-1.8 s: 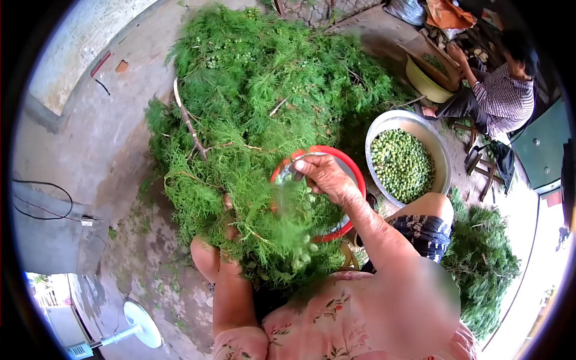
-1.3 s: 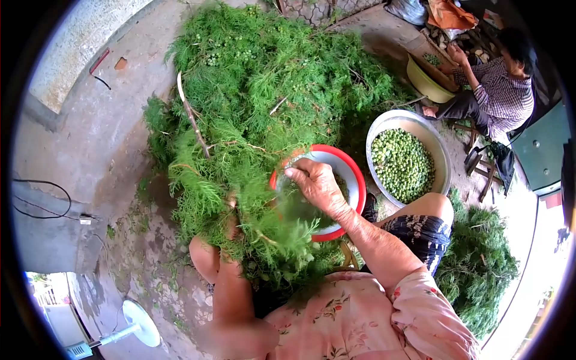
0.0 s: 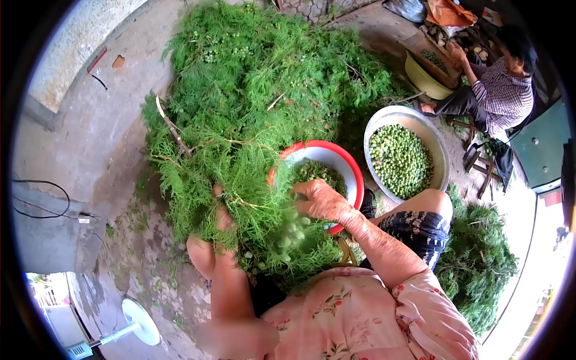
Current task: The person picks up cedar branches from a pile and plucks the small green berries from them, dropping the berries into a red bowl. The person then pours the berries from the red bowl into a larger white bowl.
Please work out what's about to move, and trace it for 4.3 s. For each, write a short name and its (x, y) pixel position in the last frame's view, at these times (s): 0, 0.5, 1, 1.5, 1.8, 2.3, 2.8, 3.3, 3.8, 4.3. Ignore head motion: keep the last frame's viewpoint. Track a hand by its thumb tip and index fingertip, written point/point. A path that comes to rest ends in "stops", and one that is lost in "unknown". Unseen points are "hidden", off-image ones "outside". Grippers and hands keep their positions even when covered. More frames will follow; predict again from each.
cedar branch with green berries: (241, 193) (239, 197) (237, 193) (239, 192) (234, 192) (242, 197) (232, 194) (233, 192) stops
left hand: (230, 193)/(232, 187) (216, 220)/(212, 212) (221, 219)/(219, 212) (224, 215)/(220, 208) (234, 199)/(233, 192) (243, 197)/(243, 190) (233, 203)/(232, 195) (223, 229)/(218, 220) (224, 232)/(220, 222) (222, 205)/(221, 196)
right hand: (294, 207)/(295, 203) (331, 181)/(327, 181) (294, 193)/(286, 182) (283, 201)/(283, 201) (309, 224)/(294, 213) (326, 235)/(319, 223) (338, 182)/(340, 172) (331, 176)/(328, 163) (290, 236)/(291, 191) (282, 224)/(274, 210)

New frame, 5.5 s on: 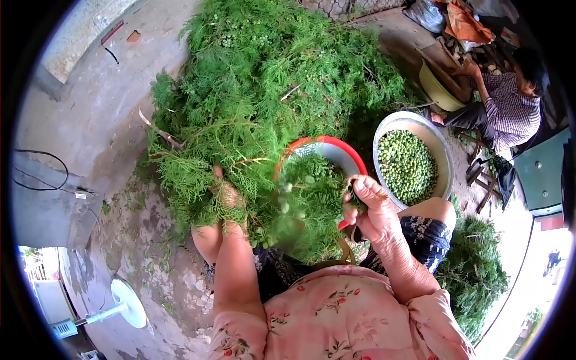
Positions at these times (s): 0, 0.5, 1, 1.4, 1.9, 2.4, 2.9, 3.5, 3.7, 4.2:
left hand: (212, 168)/(231, 157) (218, 171)/(231, 162) (216, 167)/(230, 158) (221, 166)/(234, 159) (215, 170)/(225, 160) (216, 170)/(214, 165) (206, 174)/(219, 149) (207, 175)/(222, 160) (208, 170)/(223, 160) (221, 162)/(226, 165)
right hand: (359, 180)/(352, 183) (312, 192)/(312, 174) (349, 170)/(344, 174) (304, 191)/(306, 165) (325, 169)/(322, 175) (306, 180)/(302, 191) (296, 209)/(299, 212) (357, 175)/(354, 174) (352, 175)/(349, 173) (309, 183)/(304, 169)

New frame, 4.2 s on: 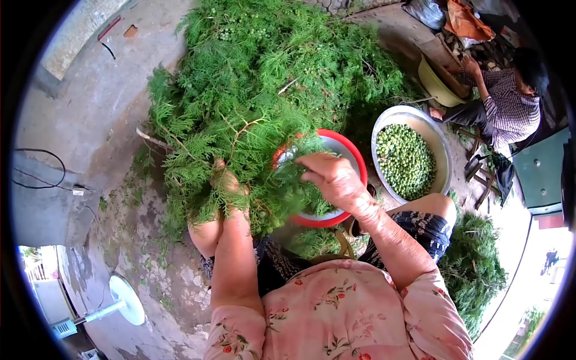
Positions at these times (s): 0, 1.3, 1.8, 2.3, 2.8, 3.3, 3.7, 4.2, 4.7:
left hand: (218, 155)/(223, 158) (217, 157)/(225, 161) (219, 168)/(223, 153) (215, 161)/(211, 155) (215, 160)/(220, 153) (215, 160)/(225, 153) (211, 160)/(226, 153) (213, 157)/(230, 155) (219, 158)/(229, 162)
right hand: (307, 175)/(302, 161) (299, 183)/(303, 180) (290, 177)/(281, 187) (300, 209)/(304, 218) (312, 185)/(314, 181) (313, 186)/(313, 196) (310, 182)/(308, 180) (286, 184)/(294, 180) (325, 168)/(323, 165)

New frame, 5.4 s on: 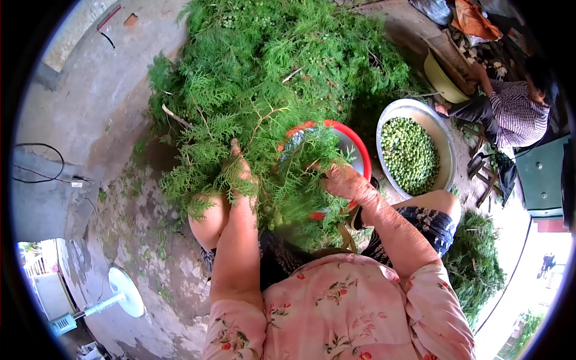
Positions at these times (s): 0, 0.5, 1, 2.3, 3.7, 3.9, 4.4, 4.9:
cedar branch with green berries: (256, 164) (257, 163) (254, 158) (255, 141) (270, 134) (299, 128) (356, 130) (363, 125)
left hand: (230, 145)/(237, 153) (229, 160)/(231, 141) (231, 152)/(225, 147) (205, 150)/(221, 136) (217, 137)/(245, 124) (262, 122)/(290, 117) (350, 188)/(350, 173) (344, 145)/(348, 135)
right hand: (321, 180)/(307, 163) (313, 184)/(310, 176) (324, 179)/(324, 172) (329, 168)/(326, 164) (327, 157)/(328, 152) (348, 141)/(343, 142) (397, 117)/(405, 129) (400, 92)/(398, 99)

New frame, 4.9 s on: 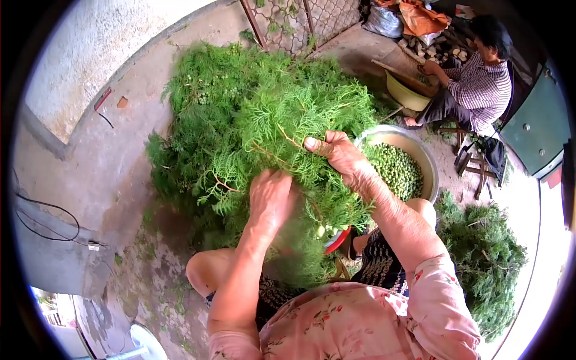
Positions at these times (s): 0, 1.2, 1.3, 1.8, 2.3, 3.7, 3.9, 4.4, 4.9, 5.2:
cedar branch with green berries: (292, 171) (266, 186) (266, 189) (247, 199) (243, 214) (245, 216) (242, 216) (243, 216) (253, 211) (247, 211)
left hand: (289, 189)/(287, 181) (244, 173)/(236, 167) (245, 175)/(234, 170) (207, 184)/(211, 178) (205, 195)/(207, 195) (220, 188)/(239, 193) (221, 191)/(238, 196) (247, 198)/(238, 181) (257, 196)/(251, 181) (236, 191)/(230, 184)
right hand: (304, 139)/(311, 142) (343, 169)/(343, 154) (348, 166)/(352, 149) (291, 197)/(290, 190) (285, 229)/(288, 237) (264, 199)/(259, 199) (266, 209)/(260, 203) (287, 204)/(282, 192) (295, 190)/(296, 188) (313, 196)/(317, 183)

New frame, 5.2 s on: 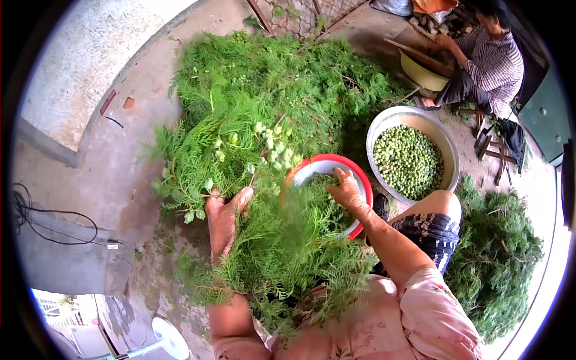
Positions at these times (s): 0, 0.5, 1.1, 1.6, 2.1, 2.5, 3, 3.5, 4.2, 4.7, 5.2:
cedar branch with green berries: (259, 209) (260, 205) (271, 202) (260, 208) (262, 207) (257, 208) (275, 201) (275, 201) (288, 195) (286, 177) (251, 216)
left hand: (246, 189)/(240, 181) (259, 189)/(256, 180) (271, 185)/(272, 179) (216, 195)/(243, 184) (254, 193)/(253, 198) (239, 195)/(242, 193) (278, 189)/(269, 178) (279, 191)/(272, 178) (301, 186)/(295, 173) (300, 150)/(287, 128) (235, 126)/(232, 121)
right hand: (331, 185)/(334, 172) (309, 181)/(309, 173) (311, 167)/(307, 167) (306, 176)/(297, 179) (321, 156)/(315, 154) (333, 151)/(319, 159) (317, 135)/(306, 146) (320, 138)/(315, 149) (328, 140)/(329, 155) (332, 112)/(334, 124) (374, 99)/(373, 102)

